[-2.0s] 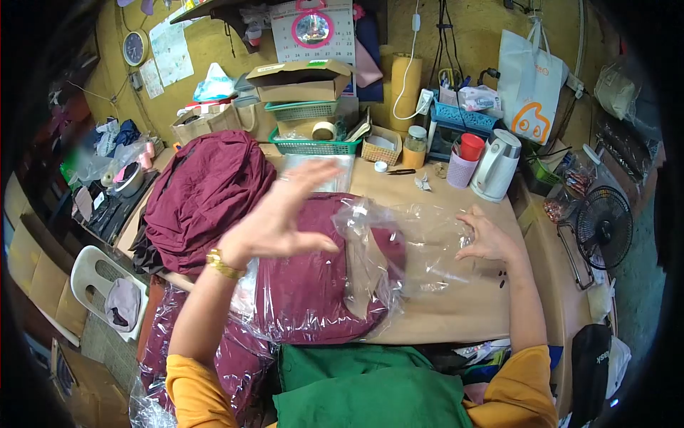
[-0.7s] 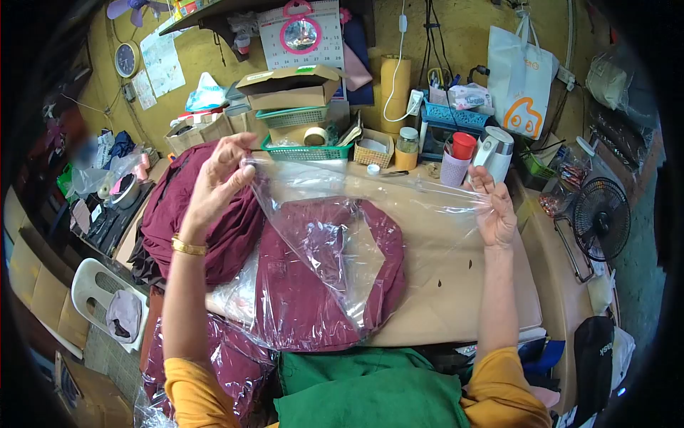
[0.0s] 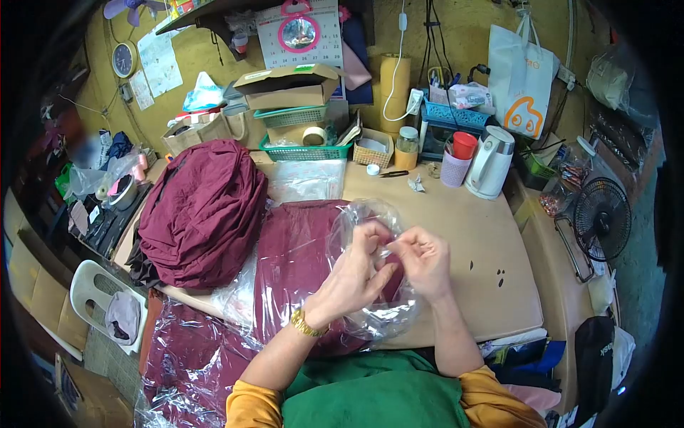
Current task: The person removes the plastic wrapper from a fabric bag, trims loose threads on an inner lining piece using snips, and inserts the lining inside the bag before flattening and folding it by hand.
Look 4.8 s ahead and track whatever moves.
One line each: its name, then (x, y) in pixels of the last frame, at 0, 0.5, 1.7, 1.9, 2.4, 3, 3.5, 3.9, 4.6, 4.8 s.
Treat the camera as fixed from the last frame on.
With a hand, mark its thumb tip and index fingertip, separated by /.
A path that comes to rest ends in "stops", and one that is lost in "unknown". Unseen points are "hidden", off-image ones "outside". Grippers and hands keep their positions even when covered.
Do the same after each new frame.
clear plastic wrapper: (337, 262) (329, 265) (329, 266) (329, 271) (325, 275) stops
left hand: (383, 267)/(387, 236) (377, 285)/(389, 284) (380, 294)/(386, 286) (381, 289)/(381, 282) (388, 284)/(379, 261) (382, 282)/(382, 274) (375, 286)/(383, 285) (380, 280)/(381, 275) (382, 290)/(384, 274) (387, 290)/(388, 276)
right hand: (389, 245)/(392, 248) (395, 248)/(395, 245) (401, 251)/(400, 235) (398, 261)/(398, 251) (383, 267)/(378, 266) (392, 267)/(387, 268) (385, 277)/(385, 276) (397, 269)/(398, 273) (388, 276)/(393, 279) (392, 273)/(395, 277)

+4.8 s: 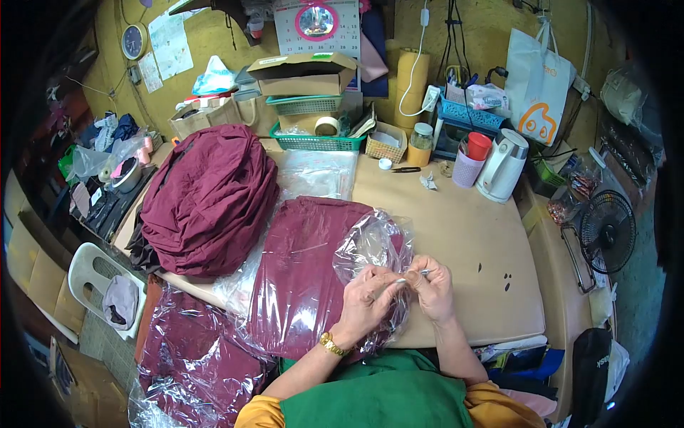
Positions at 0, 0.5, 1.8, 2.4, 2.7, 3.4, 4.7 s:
clear plastic wrapper: (333, 270) (333, 270) (334, 271) (337, 267) (362, 275) (371, 279) (425, 155)
maroon fabric shoulder bag: (299, 273) (299, 273) (299, 273) (299, 273) (299, 273) (299, 273) (466, 223)
left hand: (400, 289)/(402, 275) (390, 279)/(390, 272) (398, 295)/(398, 272) (379, 276)/(378, 274) (354, 263)/(344, 239) (351, 278)/(336, 255) (321, 85)/(359, 70)
right hand: (406, 271)/(410, 276) (404, 283)/(410, 278) (402, 275)/(404, 289) (430, 257)/(427, 251) (420, 272)/(424, 276) (495, 267)/(501, 256) (492, 277)/(494, 229)

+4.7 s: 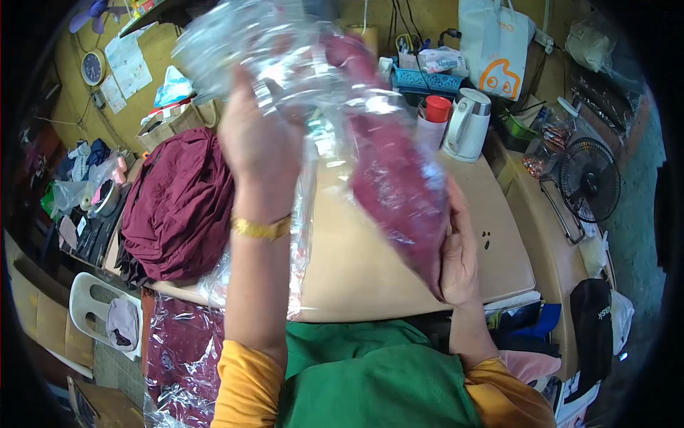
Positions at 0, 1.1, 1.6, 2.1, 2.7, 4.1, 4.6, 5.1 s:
clear plastic wrapper: (342, 118) (309, 254) (319, 260) (332, 257) (275, 280) (185, 380) (191, 373) (191, 373)
maroon fabric shoulder bag: (395, 177) (371, 255) (379, 244) (387, 247) (328, 258) (194, 352) stops
black thread snips: (368, 143) (368, 143) (368, 143) (368, 143) (368, 143) (368, 143) (368, 143) (364, 165)
left hand: (234, 77)/(272, 54) (236, 271)/(220, 264) (245, 272)/(224, 268) (225, 274)/(202, 259) (190, 284)/(170, 268) (170, 335)/(155, 328) (173, 209)/(159, 201) (168, 211)/(161, 214)
right hand: (443, 232)/(443, 183) (353, 201)/(361, 186) (373, 208)/(373, 192) (427, 242)/(432, 228) (392, 243)/(396, 214) (249, 310)/(232, 294) (363, 156)/(362, 142) (365, 164)/(363, 163)

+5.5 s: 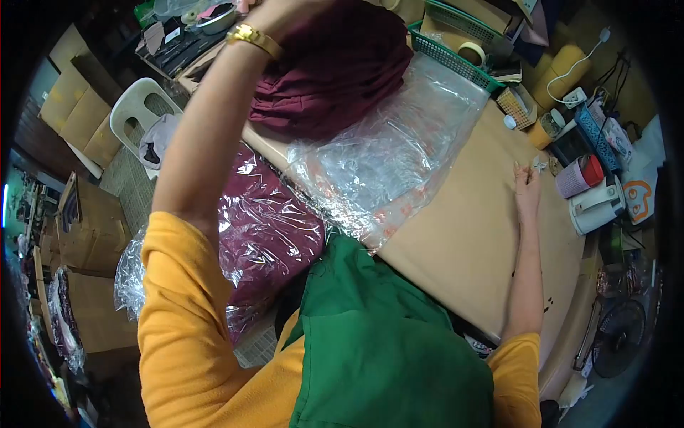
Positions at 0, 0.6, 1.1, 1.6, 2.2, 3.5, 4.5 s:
maroon bag with dark lining: (321, 43) (435, 224) (446, 231) (452, 238) (444, 246) (469, 254) (463, 254)
black thread snips: (500, 170) (476, 200) (441, 239) (546, 249) (514, 173) (468, 210) (462, 200)
left hand: outside (417, 268)/(423, 236) (416, 238)/(421, 203) (406, 204)/(411, 173) (400, 150)/(392, 137) (435, 175)/(436, 166) unknown
right hand: (524, 165)/(523, 169) (474, 255)/(473, 232) (435, 241)/(443, 219) (545, 242)/(544, 236) (503, 173)/(492, 170) (456, 202)/(465, 200) (450, 192)/(460, 199)

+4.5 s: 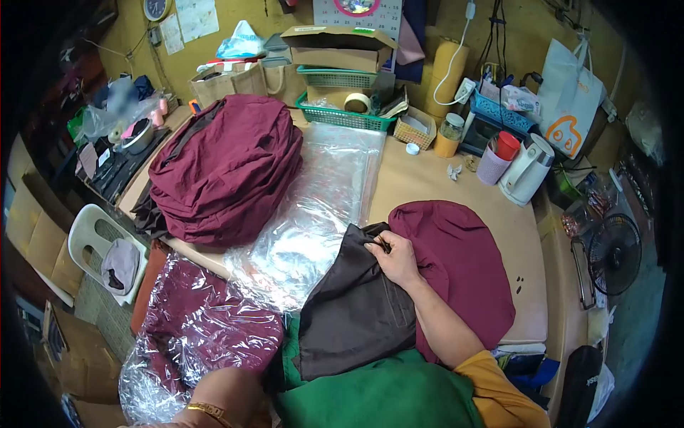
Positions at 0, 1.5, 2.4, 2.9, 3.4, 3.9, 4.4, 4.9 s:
maroon bag with dark lining: (411, 287) (411, 296) (415, 300) (418, 290) (418, 278) (426, 259) (427, 259) (440, 249)
black thread snips: (384, 245) (382, 258) (363, 249) (406, 217) (367, 267) (381, 257) (382, 289) (382, 263)
right hand: (368, 245)/(380, 246) (364, 259)/(372, 250) (370, 256)/(374, 242) (393, 212)/(392, 212) (371, 273)/(365, 252) (377, 262)/(371, 247) (384, 291)/(381, 277) (371, 256)/(375, 260)

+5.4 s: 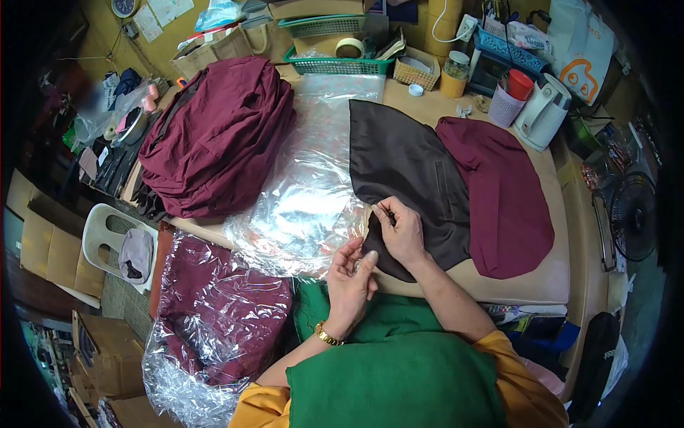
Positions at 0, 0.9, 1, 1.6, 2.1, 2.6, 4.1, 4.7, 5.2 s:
maroon bag with dark lining: (451, 196) (452, 194) (451, 194) (451, 194) (452, 194) (452, 196) (442, 199) (438, 202) (441, 197)
black thread snips: (389, 216) (357, 262) (358, 261) (355, 264) (402, 237) (401, 242) (374, 265) (359, 275) (343, 285)
left hand: (376, 257)/(361, 242) (333, 258)/(346, 258) (338, 255)/(349, 259) (331, 262)/(340, 266) (326, 253)/(329, 259) (362, 260)/(352, 265) (326, 261)/(325, 271) (329, 278)/(329, 286) (331, 285)/(326, 297)
right hand: (376, 205)/(381, 211) (368, 267)/(370, 266) (368, 267)/(375, 272) (365, 274)/(375, 277) (388, 243)/(394, 224) (391, 243)/(395, 228) (359, 267)/(356, 246) (356, 279)/(354, 263) (351, 287)/(353, 272)

